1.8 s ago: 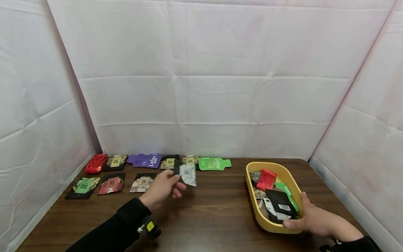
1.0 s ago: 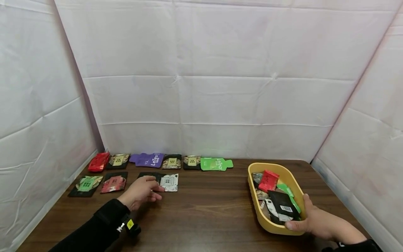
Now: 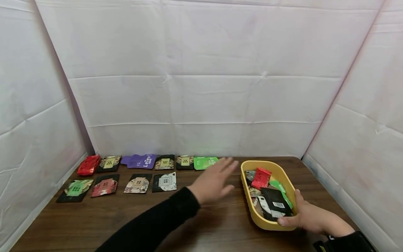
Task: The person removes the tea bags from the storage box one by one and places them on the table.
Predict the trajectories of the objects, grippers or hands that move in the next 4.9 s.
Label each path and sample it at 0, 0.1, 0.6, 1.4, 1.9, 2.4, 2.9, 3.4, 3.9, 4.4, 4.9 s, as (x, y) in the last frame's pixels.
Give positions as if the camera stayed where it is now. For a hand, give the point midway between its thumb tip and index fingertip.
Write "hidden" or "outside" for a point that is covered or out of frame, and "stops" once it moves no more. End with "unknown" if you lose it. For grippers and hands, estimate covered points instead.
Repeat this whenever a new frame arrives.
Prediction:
black tea bag with yellow label: (275, 202) (275, 202) (283, 207) (236, 170) (192, 180) (195, 182) (190, 182) stops
black tea bag with white front and barcode: (264, 206) (264, 206) (264, 206) (264, 206) (264, 206) (264, 206) (272, 208) (278, 210) (249, 166) (221, 179) (221, 179)
left hand: (236, 172) (256, 180) (278, 208) (227, 163) (186, 174) (198, 165) (283, 208) (274, 210) (248, 166) (219, 165) (263, 183)

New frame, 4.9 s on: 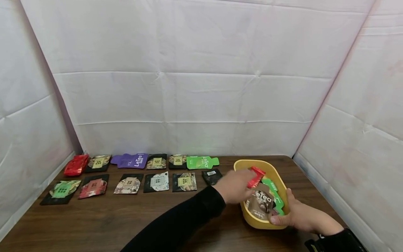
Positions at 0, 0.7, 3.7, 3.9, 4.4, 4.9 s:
brown Letea pouch: (261, 201) (270, 201) (42, 214) stops
black and beige tea bag: (128, 184) (128, 184) (128, 184) (128, 184) (130, 183) (119, 179)
left hand: (255, 182) (266, 206) (108, 190) (117, 188) (136, 188) (139, 182)

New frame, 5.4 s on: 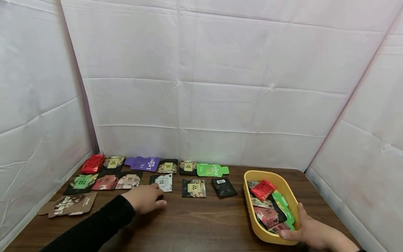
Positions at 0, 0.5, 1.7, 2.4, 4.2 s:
black and white tea bag: (161, 183) (154, 181) (151, 181) stops
black tea bag with white front and barcode: (224, 187) (224, 187) (224, 187) (201, 183) (192, 183)
brown Letea pouch: (69, 205) (69, 205) (69, 205) (69, 205) (156, 232)
left hand: (168, 198) (166, 192) (199, 187) (210, 195) (163, 247)

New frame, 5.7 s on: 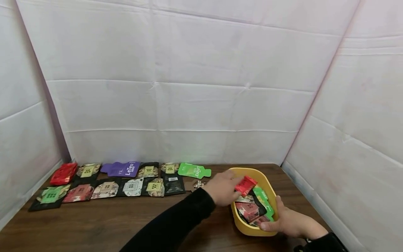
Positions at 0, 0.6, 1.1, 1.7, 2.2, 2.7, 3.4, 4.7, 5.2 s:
red tea packet: (246, 185) (251, 186) (254, 192) (152, 221) (100, 221) (35, 220) stops
black tea bag with teal label: hidden (239, 186) (239, 186) (239, 186) (239, 186) (239, 186) (248, 191) (109, 210) (90, 211)
left hand: (241, 182) (252, 202) (252, 196) (149, 219) unknown

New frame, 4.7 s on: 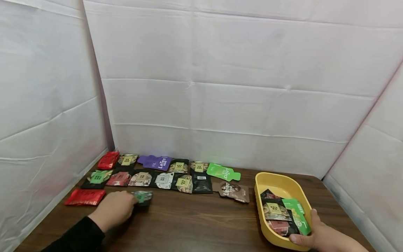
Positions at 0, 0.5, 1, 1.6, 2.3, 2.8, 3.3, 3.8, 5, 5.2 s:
black tea bag with teal label: (142, 198) (126, 196) (117, 200) stops
black tea bag with yellow label: (275, 209) (275, 209) (275, 209) (289, 220) (226, 205) (147, 201) (145, 199) stops
black and pink tea bag: (281, 227) (281, 227) (281, 227) (281, 227) (281, 227) (281, 227) (281, 227) (289, 227) (199, 199) (178, 204)
left hand: (139, 205) (123, 205) (168, 192) (281, 220) (222, 203) (151, 209) (176, 193) (282, 221) (201, 195) (181, 203)

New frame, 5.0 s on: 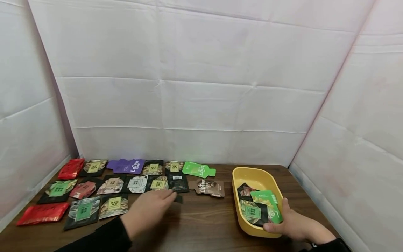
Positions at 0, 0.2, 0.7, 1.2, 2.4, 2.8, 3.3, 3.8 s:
black and pink tea bag: (175, 199) (154, 207) (148, 207) (142, 207) stops
black tea bag with green label: (254, 213) (254, 213) (254, 213) (254, 213) (177, 199) (163, 197) (208, 207) (214, 214)
left hand: (177, 195) (158, 206) (172, 203) (258, 195) (177, 197) (164, 198) (205, 207) (222, 199)

